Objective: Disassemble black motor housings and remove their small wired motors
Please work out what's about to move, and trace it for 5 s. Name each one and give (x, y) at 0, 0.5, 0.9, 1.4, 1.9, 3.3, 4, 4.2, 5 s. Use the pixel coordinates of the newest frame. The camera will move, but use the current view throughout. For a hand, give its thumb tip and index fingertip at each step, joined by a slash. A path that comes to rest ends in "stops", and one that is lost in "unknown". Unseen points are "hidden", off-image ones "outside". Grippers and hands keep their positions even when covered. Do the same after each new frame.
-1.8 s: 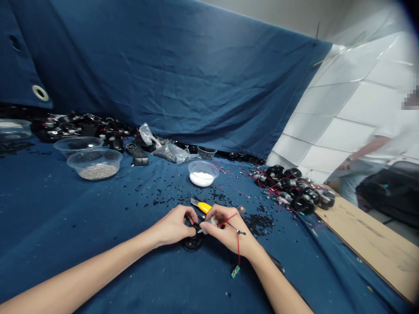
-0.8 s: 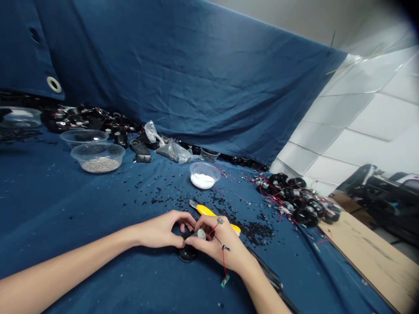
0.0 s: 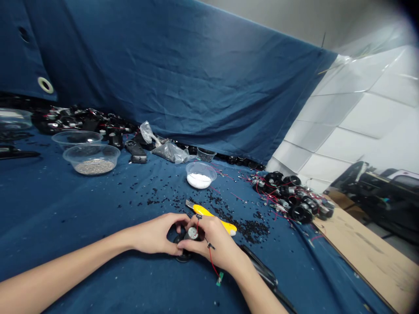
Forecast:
small silver motor with red wires: (192, 233) (197, 229) (199, 231) (205, 224) (204, 225) (198, 236) (192, 240) (191, 239) (195, 230)
left hand: (181, 256)/(193, 233) (196, 241)/(185, 244) (196, 246)/(195, 246) (186, 254)/(187, 253) (187, 255)/(184, 254) (182, 271)/(195, 231) (182, 270)/(191, 235) (184, 270)/(192, 235) (183, 276)/(194, 235)
right hand: (178, 250)/(185, 237) (183, 235)/(189, 230) (186, 232)/(194, 231) (196, 219)/(202, 224) (193, 220)/(199, 225) (180, 244)/(190, 240) (175, 253)/(187, 243) (176, 254)/(187, 243) (185, 241)/(189, 232)

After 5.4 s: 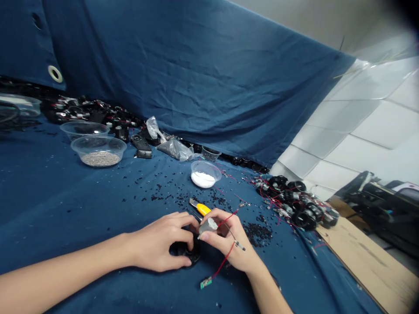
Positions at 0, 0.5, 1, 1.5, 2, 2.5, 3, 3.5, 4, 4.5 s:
round black motor housing: (188, 250) (194, 240) (192, 246) (185, 249) (183, 250) (181, 250) (181, 250) (181, 249) (197, 244) (220, 283)
small silver motor with red wires: (208, 227) (215, 219) (213, 220) (209, 221) (197, 236) (192, 240) (191, 242) (188, 242) hidden hidden
left hand: (189, 266)/(190, 255) (189, 255)/(194, 261) (189, 253)/(194, 261) (194, 258)/(200, 243) (179, 281)/(202, 226) (178, 281)/(201, 226) (179, 283)/(202, 230) (181, 280)/(195, 237) (215, 289)/(223, 217) outside/(265, 267)
right hand: (199, 235)/(203, 227) (205, 222)/(209, 222) (203, 224)/(207, 222) (200, 224)/(204, 225) (185, 247)/(193, 239) (180, 253)/(188, 244) (181, 256)/(187, 238) (182, 255)/(189, 247) (213, 226)/(201, 221) (224, 217)/(216, 214)

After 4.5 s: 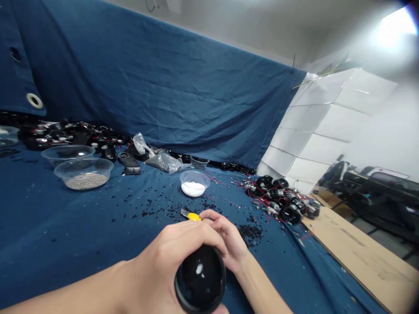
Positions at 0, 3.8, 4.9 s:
round black motor housing: (200, 279) (156, 204) (157, 211)
small silver motor with red wires: hidden (153, 215) (154, 225)
left hand: (225, 312)/(234, 258) (157, 190)/(169, 187) (172, 208)/(177, 201)

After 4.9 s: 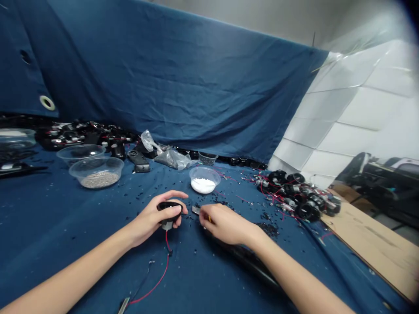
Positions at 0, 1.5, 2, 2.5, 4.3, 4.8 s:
round black motor housing: (169, 210) (171, 211) (171, 212) (172, 212) (184, 238) (187, 243)
black electric screwdriver: (245, 256) (245, 256) (245, 256) (233, 255) hidden hidden
left hand: (184, 207)/(188, 199) (186, 211)/(189, 197) (187, 212)/(190, 197) (188, 215)/(190, 199) (193, 244)/(201, 221) (191, 244)/(203, 231)
right hand: (205, 223)/(206, 229) (197, 221)/(194, 223) (199, 217)/(198, 222) (204, 222)/(195, 217) unknown

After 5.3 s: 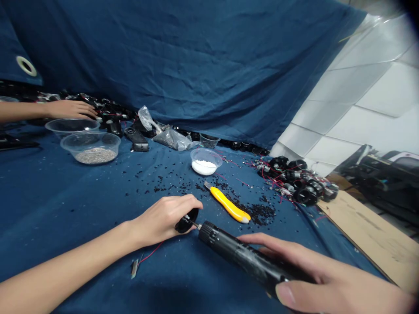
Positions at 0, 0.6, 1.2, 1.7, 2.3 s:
round black motor housing: (187, 221) (188, 220) (177, 216) (186, 228) (186, 234)
black electric screwdriver: (249, 259) (249, 255) (250, 262) (259, 273) (259, 273)
left hand: (194, 222)/(201, 215) (192, 223)/(203, 213) (186, 235)/(201, 209) (187, 253)/(206, 219) (187, 258)/(208, 223)
right hand: (278, 292)/(247, 240) (274, 299)/(240, 233) (275, 307)/(249, 246) (277, 309)/(253, 252) outside/(254, 255)

